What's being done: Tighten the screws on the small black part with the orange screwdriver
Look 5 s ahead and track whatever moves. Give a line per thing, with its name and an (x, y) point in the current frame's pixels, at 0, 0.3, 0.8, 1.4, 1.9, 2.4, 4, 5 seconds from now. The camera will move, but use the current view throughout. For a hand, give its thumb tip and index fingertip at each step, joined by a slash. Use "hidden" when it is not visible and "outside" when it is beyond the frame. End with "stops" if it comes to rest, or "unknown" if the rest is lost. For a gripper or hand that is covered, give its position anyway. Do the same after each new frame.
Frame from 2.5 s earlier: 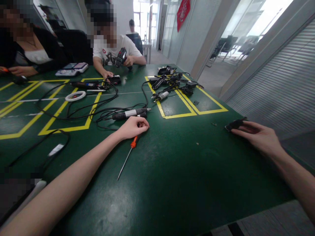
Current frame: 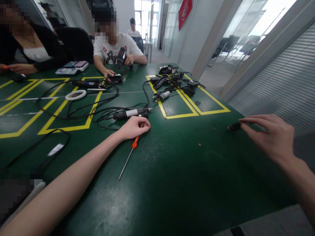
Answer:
right hand: (241, 123)/(238, 123) (248, 127)/(246, 127) (239, 129)/(236, 129) (240, 130)/(236, 127) (243, 129)/(239, 125) (243, 127)/(242, 126) (238, 124)/(244, 115) (227, 122)/(226, 123)

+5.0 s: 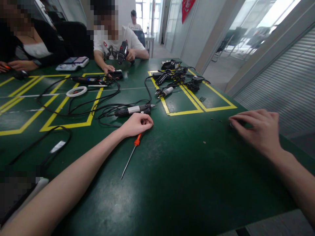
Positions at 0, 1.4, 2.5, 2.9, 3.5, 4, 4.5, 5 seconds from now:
right hand: (232, 119)/(230, 120) (239, 124)/(241, 124) (238, 125)/(241, 125) (229, 127)/(254, 114) (230, 127)/(249, 113) (230, 128)/(248, 112) (230, 122)/(227, 119) (223, 121)/(219, 123)

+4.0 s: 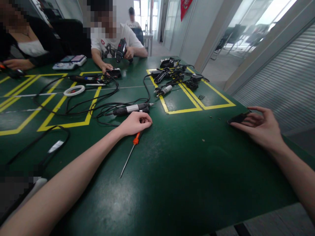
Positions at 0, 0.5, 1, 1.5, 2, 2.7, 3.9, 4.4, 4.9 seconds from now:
tiny black screw: (219, 119) (219, 119) (218, 119) (216, 120) (214, 121) (227, 127) (233, 134) (232, 132) (242, 119)
right hand: (229, 126)/(246, 110) (229, 119)/(226, 117) (222, 119)/(218, 121) (215, 122)/(213, 124) (214, 125)/(214, 127) (231, 131)/(226, 129) (233, 136)/(233, 136) (236, 133)/(233, 133) (242, 119)/(242, 118)

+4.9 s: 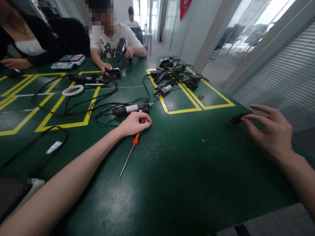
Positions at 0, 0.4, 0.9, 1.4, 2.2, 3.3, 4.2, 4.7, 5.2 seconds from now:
right hand: (241, 119)/(241, 118) (239, 121)/(236, 120) (237, 122)/(237, 121) (232, 124)/(242, 117) (224, 124)/(237, 107) (211, 119)/(207, 121) (225, 125)/(219, 121) (210, 122)/(208, 123) (213, 123)/(212, 123)

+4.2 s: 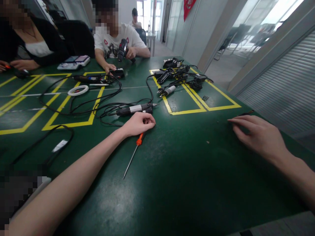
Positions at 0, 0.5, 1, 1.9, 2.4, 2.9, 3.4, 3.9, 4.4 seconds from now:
tiny black screw: (218, 122) (215, 123) (216, 123) (217, 124) (222, 125) (227, 131) (229, 132) (231, 133) (236, 129)
right hand: (231, 127)/(225, 123) (215, 124)/(213, 125) (218, 125)/(217, 125) (218, 123)/(217, 125) (225, 128)/(221, 127) (231, 132)/(226, 133) (231, 132)/(228, 134) (234, 134)/(231, 134) (236, 130)/(236, 131)

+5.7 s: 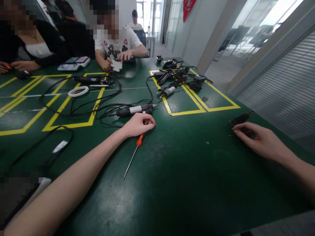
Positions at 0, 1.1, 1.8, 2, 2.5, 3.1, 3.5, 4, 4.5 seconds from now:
tiny black screw: (232, 130) (237, 134) (237, 136) (240, 135) (238, 127) (243, 118) (240, 119) stops
right hand: (231, 132)/(230, 131) (237, 134)/(236, 136) (237, 137)/(237, 138) (241, 135)/(242, 135) (242, 129)/(242, 129) (248, 123)/(243, 121) (245, 124)/(239, 122) (245, 123)/(239, 122) (241, 126)/(239, 123)

